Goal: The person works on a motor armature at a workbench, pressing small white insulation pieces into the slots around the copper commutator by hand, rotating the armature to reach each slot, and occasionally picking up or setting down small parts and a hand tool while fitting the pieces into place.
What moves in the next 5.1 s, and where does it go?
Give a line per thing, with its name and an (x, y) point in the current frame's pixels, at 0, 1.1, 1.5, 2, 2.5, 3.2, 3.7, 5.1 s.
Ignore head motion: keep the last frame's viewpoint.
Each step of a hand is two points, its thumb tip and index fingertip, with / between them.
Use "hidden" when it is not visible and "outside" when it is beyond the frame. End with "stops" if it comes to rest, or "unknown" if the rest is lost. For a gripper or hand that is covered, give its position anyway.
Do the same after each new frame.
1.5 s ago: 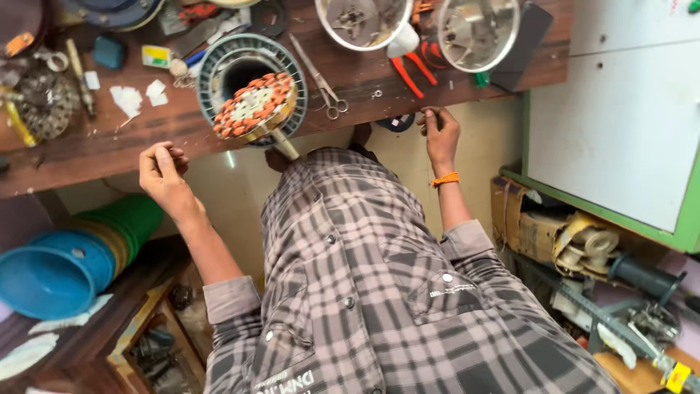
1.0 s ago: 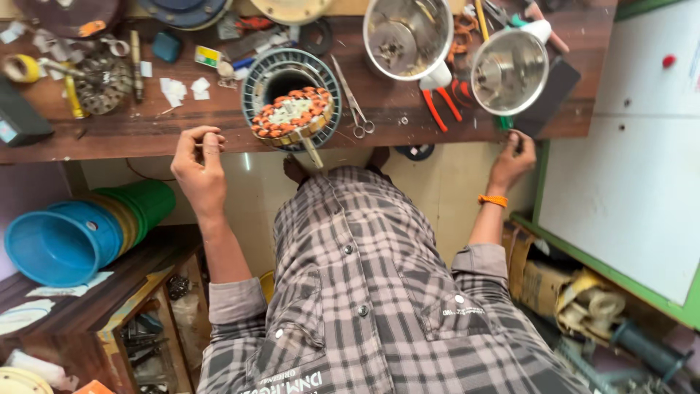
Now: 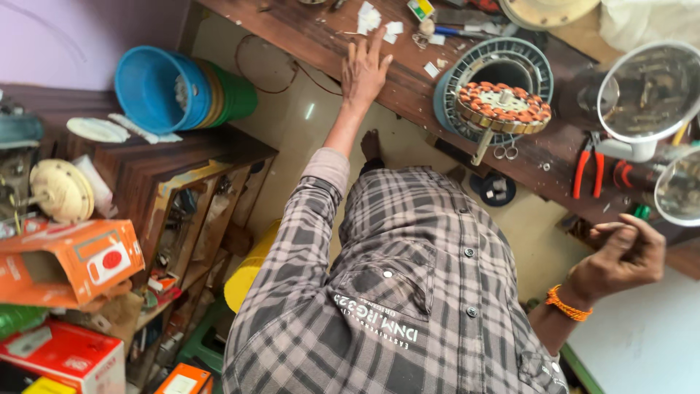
steel scissors: (507, 146) (507, 146) (507, 146) (501, 142) (555, 216) (474, 194) (474, 194) (550, 182)
small white insulation piece: (389, 38) (407, 67) (399, 72) (388, 80) (420, 85) (476, 149) (471, 150) (489, 133)
left hand: (398, 43)/(386, 5) (418, 83)/(414, 46) (403, 119)/(409, 104) (390, 80)/(382, 61) (413, 83)/(419, 66) (476, 142)/(478, 141) (473, 138)/(474, 138) (477, 134)/(486, 122)
right hand: (628, 226)/(618, 221) (587, 217)/(581, 217) (523, 183)/(517, 180) (493, 148)/(508, 130) (514, 213)/(524, 197) (453, 251)/(447, 218) (460, 244)/(457, 231) (498, 210)/(497, 197)

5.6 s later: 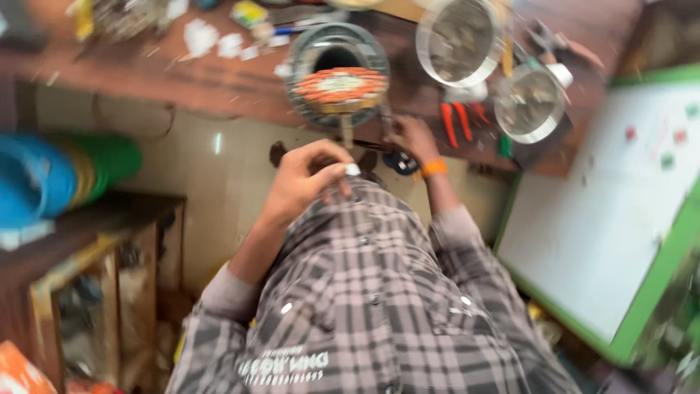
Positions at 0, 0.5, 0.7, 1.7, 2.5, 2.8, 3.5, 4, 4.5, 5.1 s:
small white insulation piece: (352, 170) (353, 179) (347, 173) (361, 153) (373, 117) (387, 119) (357, 130) (372, 132) (387, 170) (377, 165)
left hand: (340, 167)/(344, 163) (340, 177)/(342, 174) (341, 172)/(343, 166) (355, 153)/(358, 151) (375, 124)/(373, 119) (379, 129)/(380, 123) (352, 129)/(351, 129) (368, 132)/(366, 131) (380, 173)/(379, 170) (373, 168)/(371, 161)
right hand: (377, 132)/(390, 125) (355, 185)/(357, 168) (354, 177)/(355, 166) (366, 154)/(370, 152) (379, 122)/(378, 120) (387, 122)/(387, 109) (363, 134)/(365, 124) (372, 137)/(376, 130) (387, 168)/(395, 166) (378, 167)/(379, 158)

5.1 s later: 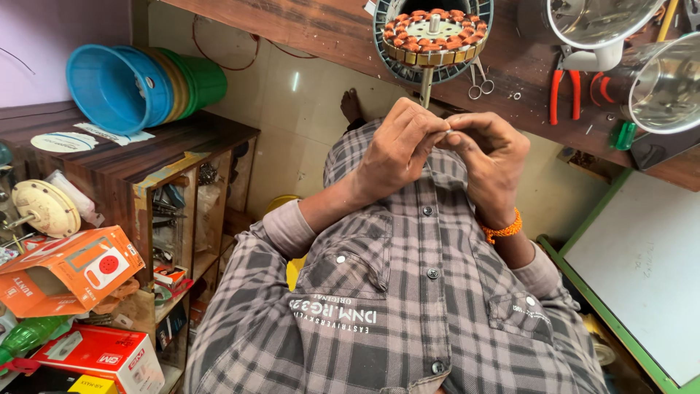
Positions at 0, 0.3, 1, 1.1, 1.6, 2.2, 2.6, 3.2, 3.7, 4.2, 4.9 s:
copper-wound motor armature with shaft: (434, 37) (434, 37) (434, 37) (434, 37) (434, 37) (435, 35) (434, 9) (430, 13) (439, 11) (439, 10) (438, 37)
small white insulation piece: (448, 131) (442, 131) (461, 123) (455, 136) (448, 139) (481, 115) (464, 51) (447, 50) (470, 37) (465, 15) (459, 46)
left hand: (443, 134)/(443, 125) (437, 131)/(436, 124) (449, 146)/(455, 117) (447, 151)/(455, 125) (446, 144)/(441, 137) (432, 54)/outside (450, 32)/outside (442, 30)/outside (458, 24)/outside (458, 19)/outside (453, 50)/(472, 5)
right hand: (449, 133)/(454, 124) (445, 131)/(451, 122) (467, 125)/(470, 123) (464, 131)/(464, 131) (452, 137)/(446, 135) (485, 115)/(490, 108) (475, 46)/(477, 45) (454, 46)/(459, 45) (481, 27)/(487, 26) (481, 14)/(472, 12) (471, 50)/(475, 43)

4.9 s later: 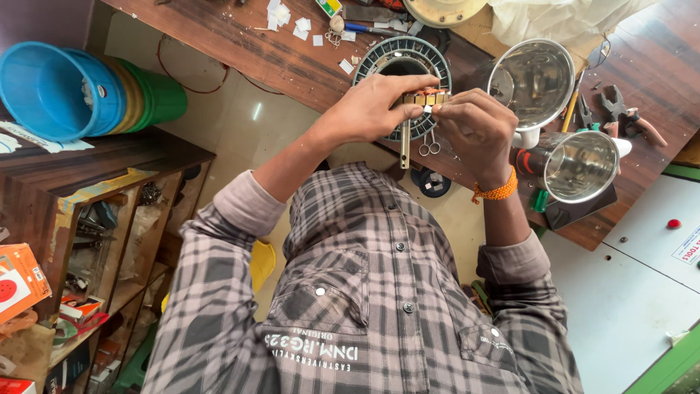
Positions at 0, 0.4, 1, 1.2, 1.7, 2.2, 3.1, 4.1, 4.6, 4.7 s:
copper-wound motor armature with shaft: (416, 98) (418, 92) (417, 97) (411, 108) (392, 124) (392, 123) (382, 118) (382, 112) (383, 113) (381, 107)
small white insulation piece: (428, 108) (426, 101) (428, 102) (419, 114) (398, 143) (395, 146) (387, 145) hidden hidden hidden
left hand: (421, 110)/(438, 78) (421, 105)/(431, 78) (422, 109)/(434, 83) (410, 122)/(431, 95) (398, 149)/(399, 115) (399, 152)/(393, 117) (387, 154)/(386, 117) (391, 144)/(384, 119) (376, 129)/(389, 108) (380, 119)/(393, 102)
right hand: (437, 113)/(441, 107) (434, 114)/(433, 103) (433, 118)/(426, 103) (419, 137)/(417, 117) (399, 149)/(409, 123) (405, 144)/(410, 124) (385, 146)/(404, 120) (390, 141)/(401, 123) (445, 145)/(442, 137) (451, 154)/(448, 146)

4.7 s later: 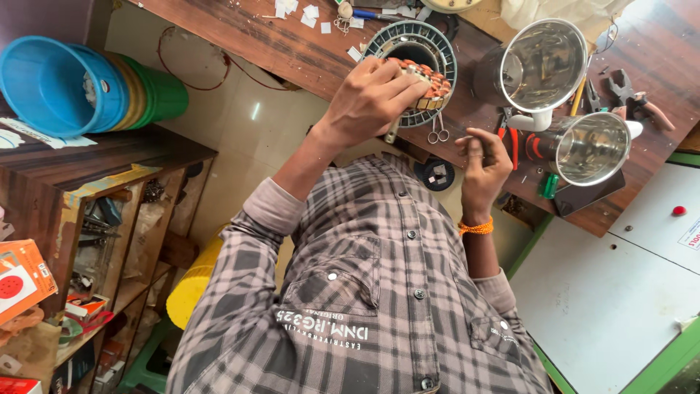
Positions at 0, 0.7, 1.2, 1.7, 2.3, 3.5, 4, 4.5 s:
copper-wound motor armature with shaft: (413, 85) (426, 76) (425, 70) (396, 64) stops
steel scissors: (437, 128) (437, 128) (437, 128) (437, 128) (420, 121) (424, 139) (436, 132) (509, 196)
small white insulation square: (325, 27) (325, 27) (325, 27) (315, 18) (305, 81) hidden hidden hidden
small white insulation piece: hidden hidden hidden hidden hidden (295, 1) (290, 24) (285, 47)
left hand: (408, 100)/(423, 82) (419, 97)/(440, 72) (430, 94)/(446, 67) (332, 39)/outside (298, 72)/(306, 64) (323, 11)/outside (324, 105)/(332, 78) (292, 43)/(287, 20)
right hand: (472, 135)/(469, 128) (431, 114)/(432, 96) (441, 105)/(441, 97) (454, 143)/(451, 132) (417, 122)/(430, 106) (413, 143)/(436, 117) (414, 156)/(426, 135) (442, 181)/(451, 175)

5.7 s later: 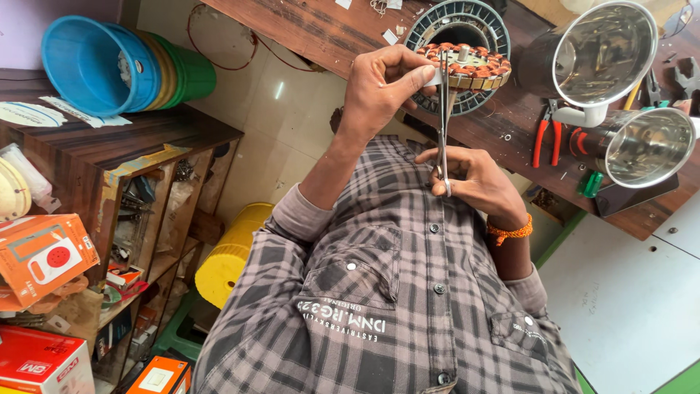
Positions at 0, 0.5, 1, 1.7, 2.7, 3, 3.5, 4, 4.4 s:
steel scissors: (443, 126) (456, 124) (532, 128) (469, 120) stops
small white insulation piece: (434, 77) (447, 68) (433, 88) (449, 137) (449, 136) (443, 129) (468, 133) (451, 136) (449, 153)
left hand: (427, 69)/(431, 67) (441, 59)/(445, 58) (422, 87)/(421, 86) (442, 133)/(442, 132) (442, 139)/(444, 135) (442, 134)/(440, 124) (460, 140)/(462, 129) (446, 139)/(447, 130) (444, 152)/(444, 151)
right hand: (428, 193)/(420, 163) (443, 191)/(438, 167) (496, 163)/(491, 144) (511, 145)/(508, 130) (452, 141)/(457, 138) (448, 129)/(449, 125) (473, 131)/(481, 118) (447, 139)/(457, 134) (449, 154)/(457, 155)

